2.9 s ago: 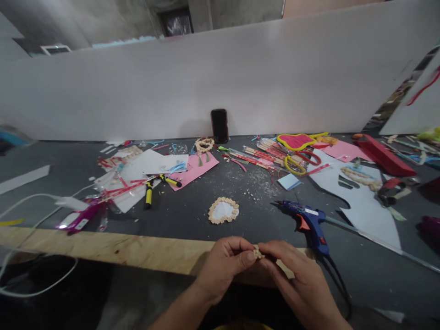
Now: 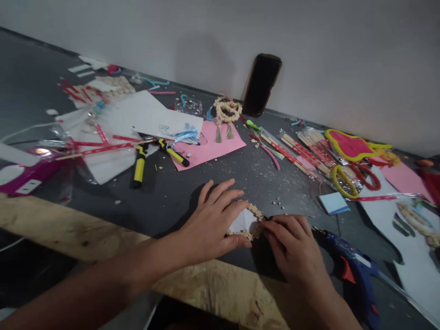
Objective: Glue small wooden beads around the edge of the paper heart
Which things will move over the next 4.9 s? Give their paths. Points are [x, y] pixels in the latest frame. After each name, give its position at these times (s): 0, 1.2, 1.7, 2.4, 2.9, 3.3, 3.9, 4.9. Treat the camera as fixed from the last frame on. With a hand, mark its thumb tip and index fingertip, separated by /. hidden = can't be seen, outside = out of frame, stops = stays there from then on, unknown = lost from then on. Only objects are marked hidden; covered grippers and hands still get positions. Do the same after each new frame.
small wooden flower bead: [262, 223] [264, 225] [277, 233] [268, 251] [281, 258] hidden hidden hidden
left hand: [254, 247]/[249, 206] [253, 239]/[245, 198] [249, 243]/[246, 198] [246, 252]/[250, 199] [247, 250]/[253, 202] [260, 252]/[268, 229] [324, 283]/[329, 274] [342, 273]/[334, 274]
right hand: [270, 230]/[262, 223] [270, 231]/[269, 223] [277, 237]/[275, 226] [274, 256]/[267, 249] [325, 292]/[326, 274] [374, 325]/[385, 309] outside [360, 299]/[375, 288]

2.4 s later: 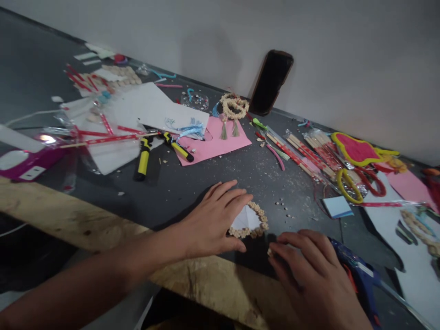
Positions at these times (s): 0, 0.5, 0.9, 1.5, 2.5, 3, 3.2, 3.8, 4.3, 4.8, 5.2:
small wooden flower bead: [270, 251] [284, 259] hidden hidden hidden outside [280, 327] [269, 312] [272, 280] [274, 259] [259, 237]
blue hot glue gun: [359, 273] [359, 273] [359, 273] [359, 273] [352, 270] [396, 272] [390, 272] [384, 267] stops
left hand: [248, 251]/[254, 198] [249, 249]/[257, 201] [263, 252]/[272, 229] [324, 285]/[330, 277] [342, 277]/[334, 277] outside [281, 327]/outside [264, 314]/[267, 316] [241, 243]/[260, 213] [239, 250]/[253, 237] [241, 247]/[255, 234]
right hand: [276, 256]/[269, 249] [326, 294]/[327, 277] [373, 329]/[385, 315] outside [358, 303]/[374, 294] [416, 310]/[419, 293] [417, 305]/[426, 292] [276, 329]/[264, 309] [313, 275]/[310, 265] [280, 268]/[272, 258] [266, 246]/[260, 235]

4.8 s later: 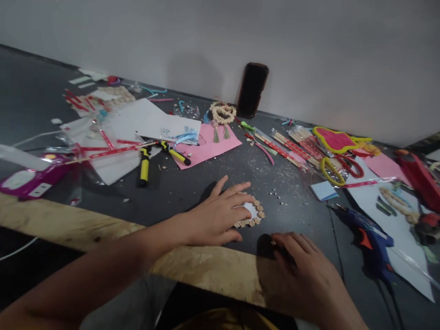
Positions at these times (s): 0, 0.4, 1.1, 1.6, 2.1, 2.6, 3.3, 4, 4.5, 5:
small wooden flower bead: [273, 242] [257, 224] [261, 224] [255, 224] [255, 227] [260, 241] [262, 234] [259, 230] [265, 231] [272, 233]
left hand: [240, 236]/[251, 223] [241, 233]/[253, 220] [240, 237]/[251, 221] [240, 237]/[251, 221] [240, 237]/[249, 223] [242, 229]/[249, 221] [259, 204]/[264, 202] [249, 240]/[256, 230] [264, 229]/[262, 231] [260, 230]/[260, 230]
right hand: [279, 248]/[271, 241] [263, 230]/[258, 221] [266, 229]/[262, 224] [260, 229]/[256, 224] [261, 231]/[258, 230] [266, 247]/[263, 244] [291, 223]/[283, 216] [264, 234]/[261, 231] [272, 236]/[268, 234] [279, 238]/[274, 228]

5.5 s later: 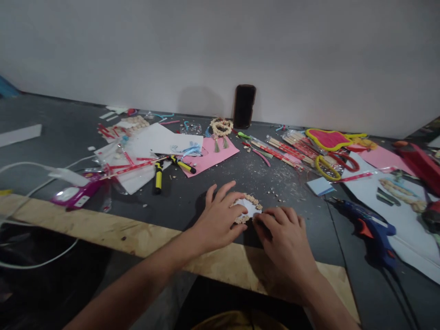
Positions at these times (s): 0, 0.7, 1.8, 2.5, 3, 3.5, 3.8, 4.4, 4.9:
small wooden flower bead: [255, 216] [255, 215] [253, 209] [259, 214] [264, 214] [255, 216] stops
right hand: [259, 220]/[256, 219] [254, 221]/[254, 219] [254, 214]/[253, 213] [264, 218]/[262, 213] [268, 223]/[266, 219] [257, 220]/[256, 216] stops

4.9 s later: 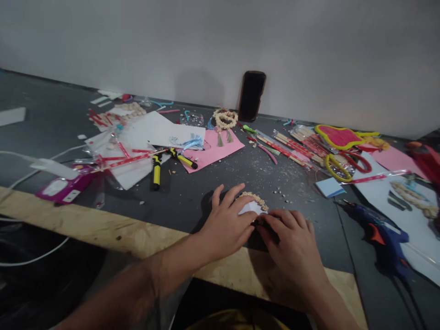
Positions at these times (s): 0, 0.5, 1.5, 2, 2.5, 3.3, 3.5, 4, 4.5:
left hand: [253, 225]/[257, 217] [253, 225]/[257, 217] [248, 230]/[245, 183] [239, 226]/[246, 185] [237, 225]/[247, 186] unknown
right hand: [263, 224]/[261, 219] [267, 222]/[263, 218] [279, 224]/[275, 212] [282, 226]/[282, 227] [267, 227]/[264, 219] stops

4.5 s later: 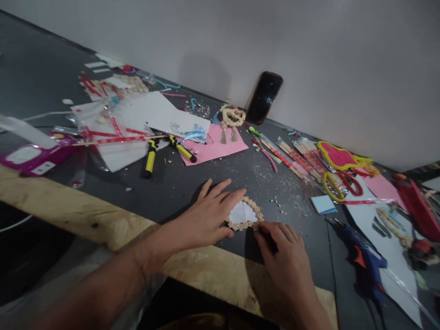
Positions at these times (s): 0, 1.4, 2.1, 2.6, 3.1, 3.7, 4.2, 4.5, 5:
small wooden flower bead: [256, 228] [261, 223] [259, 228] [282, 248] [262, 222] [261, 220] [261, 221] [261, 221] [261, 213]
right hand: [260, 232]/[257, 227] [263, 229]/[264, 224] [264, 231]/[259, 230] [295, 249]/[292, 241] [269, 224]/[264, 221] [272, 223]/[261, 217] [269, 223]/[263, 219] [270, 222]/[265, 220] [267, 213]/[261, 213]

